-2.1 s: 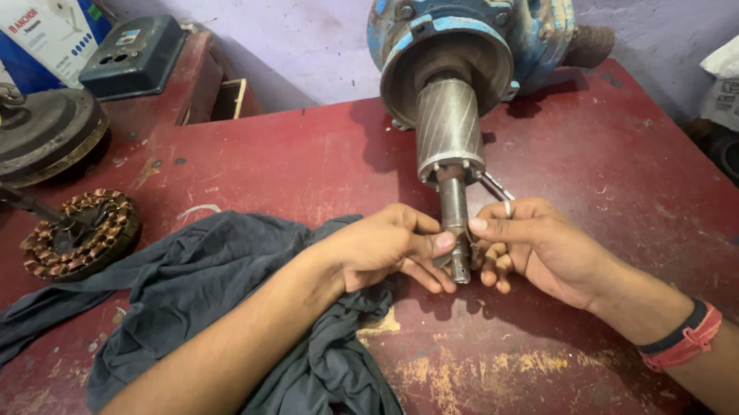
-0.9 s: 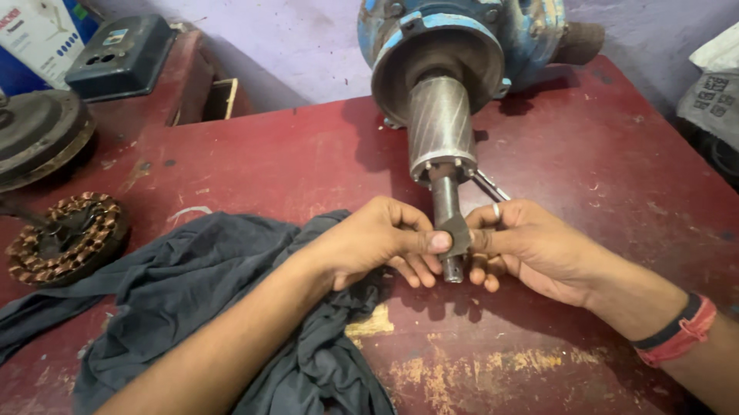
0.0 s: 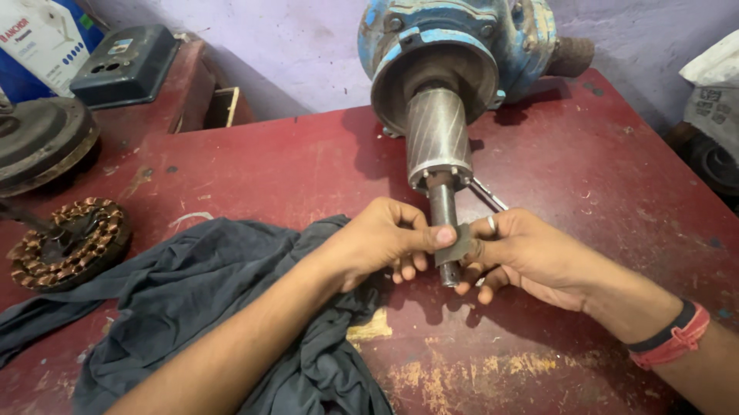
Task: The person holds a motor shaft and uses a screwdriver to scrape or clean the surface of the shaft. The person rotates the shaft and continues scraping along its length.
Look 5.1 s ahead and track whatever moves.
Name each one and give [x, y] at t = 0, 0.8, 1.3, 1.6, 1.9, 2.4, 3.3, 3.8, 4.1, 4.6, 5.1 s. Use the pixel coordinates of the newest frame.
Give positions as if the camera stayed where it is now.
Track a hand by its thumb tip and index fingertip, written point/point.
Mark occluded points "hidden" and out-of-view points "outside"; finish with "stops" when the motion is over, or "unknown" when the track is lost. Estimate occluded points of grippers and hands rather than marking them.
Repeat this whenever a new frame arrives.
strip of sandpaper: [456, 247] [454, 251] [447, 260] [449, 277] [454, 251] [430, 253] [440, 261] [436, 257] stops
left hand: [445, 234]/[426, 249] [448, 239]/[422, 251] [439, 248]/[428, 255] [435, 262]/[434, 263] [434, 248]/[434, 253] [430, 219]/[436, 260] [450, 241]/[448, 264] [450, 232]/[453, 260] [452, 234]/[455, 258] [448, 234]/[453, 218] [449, 231]/[446, 216]
right hand: [454, 241]/[447, 260] [460, 245]/[462, 257] [453, 248]/[453, 265] [453, 256]/[450, 271] [466, 218]/[452, 242] [453, 248]/[460, 262] [465, 236]/[471, 251] [464, 242]/[475, 259] [466, 245]/[477, 254] [457, 247]/[484, 254] [467, 246]/[484, 257]

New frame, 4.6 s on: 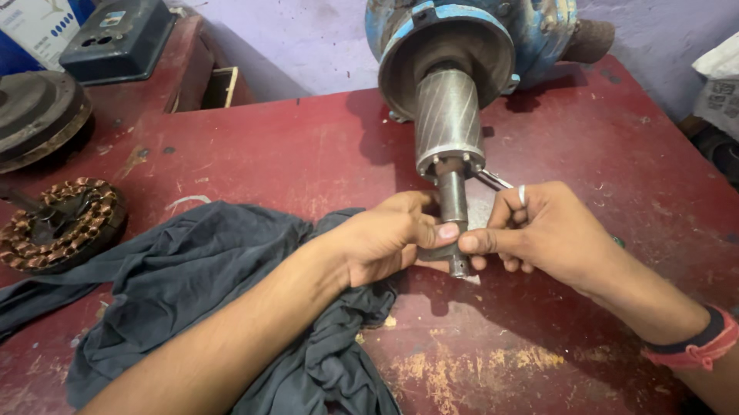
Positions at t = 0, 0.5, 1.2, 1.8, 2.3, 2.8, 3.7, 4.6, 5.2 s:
strip of sandpaper: [445, 250] [440, 250] [444, 253] [460, 255] [465, 255] [456, 250] [431, 247] stops
left hand: [459, 224]/[462, 207] [461, 220]/[455, 205] [466, 230]/[454, 214] [468, 242]/[437, 215] [472, 241]/[436, 209] [462, 231]/[441, 202] [441, 221]/[445, 203] [442, 176]/[454, 205] [446, 179]/[455, 205]
right hand: [466, 237]/[494, 245] [477, 236]/[494, 248] [489, 206]/[499, 224] [478, 207]/[491, 232] [475, 209]/[490, 238] [475, 212]/[485, 242] [463, 224]/[477, 255] [459, 229]/[437, 251] [466, 227]/[450, 251]

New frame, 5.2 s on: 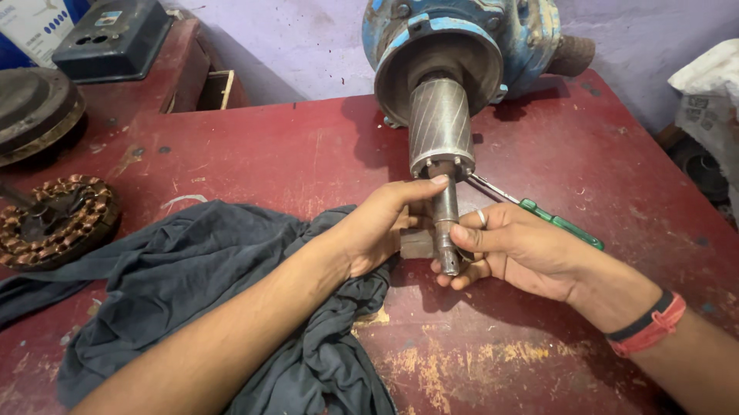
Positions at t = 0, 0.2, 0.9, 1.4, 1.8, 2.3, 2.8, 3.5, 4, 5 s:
strip of sandpaper: [421, 243] [424, 239] [424, 237] [425, 237] [432, 241] [506, 253] [476, 271] stops
green-handled screwdriver: [528, 206] [528, 206] [528, 206] [528, 206] [528, 206] [528, 206] [494, 190] [583, 175] [645, 200] [578, 295]
left hand: [441, 179]/[448, 205] [441, 184]/[451, 209] [447, 190]/[454, 205] [441, 183]/[451, 206] [444, 191]/[450, 205] [442, 197]/[461, 212] [448, 209]/[455, 211] [441, 206]/[466, 208] [439, 205]/[464, 206] [447, 208]/[457, 209]
right hand: [459, 225]/[443, 249] [454, 220]/[432, 248] [449, 221]/[431, 249] [449, 222]/[432, 246] [453, 227]/[435, 249] [507, 203]/[520, 212] [505, 200]/[509, 190] [599, 146]/[591, 128] [572, 186]/[518, 177] [491, 269]/[497, 265]

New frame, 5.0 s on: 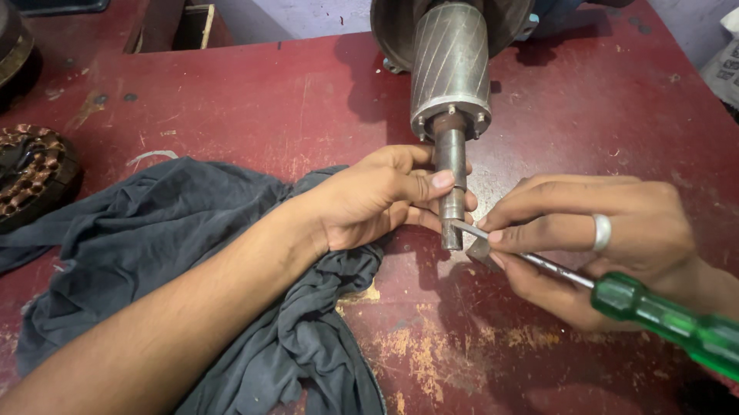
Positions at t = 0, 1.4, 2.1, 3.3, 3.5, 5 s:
right hand: [500, 250]/[507, 246] [492, 253]/[503, 251] [494, 258]/[500, 248] [496, 254]/[502, 247] [494, 258]/[499, 248] [492, 264]/[501, 252]

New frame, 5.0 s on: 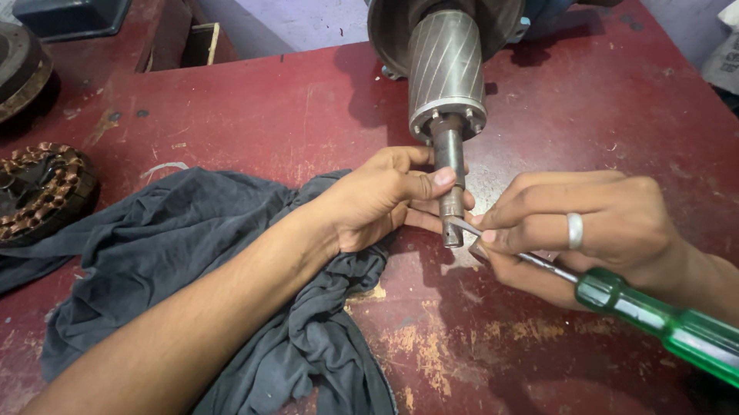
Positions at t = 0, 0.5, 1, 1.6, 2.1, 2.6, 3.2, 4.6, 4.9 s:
green-handled screwdriver: [596, 288] [603, 282] [607, 282] [610, 278] [602, 280] [597, 282] [613, 265] [592, 279] [605, 276]
left hand: [454, 174]/[462, 172] [449, 167]/[467, 167] [454, 167]/[460, 169] [454, 165]/[462, 171] [447, 166]/[471, 162] [451, 166]/[464, 166] [448, 165]/[471, 160] stops
right hand: [491, 257]/[500, 245] [492, 252]/[499, 245] [495, 252]/[503, 241] [498, 252]/[507, 240] [493, 258]/[500, 244] [489, 254]/[499, 242] [498, 242]/[505, 235] [490, 255]/[498, 244] [490, 248]/[501, 239]

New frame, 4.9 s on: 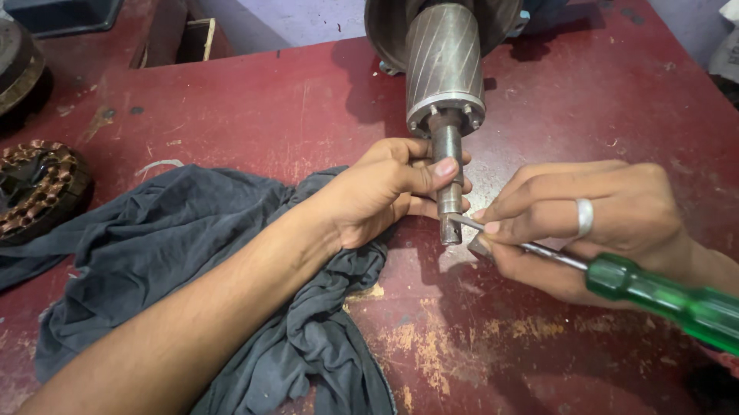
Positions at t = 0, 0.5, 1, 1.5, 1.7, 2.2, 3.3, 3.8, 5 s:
green-handled screwdriver: [605, 274] [614, 275] [612, 272] [610, 270] [596, 277] [592, 275] [587, 282] [604, 275] [616, 275]
right hand: [489, 246]/[500, 237] [500, 244]/[503, 235] [494, 240]/[500, 236] [490, 240]/[494, 233] [491, 249]/[497, 242] [488, 252]/[494, 239] [479, 254]/[484, 243] [489, 242]/[501, 235] [501, 238]/[514, 238]

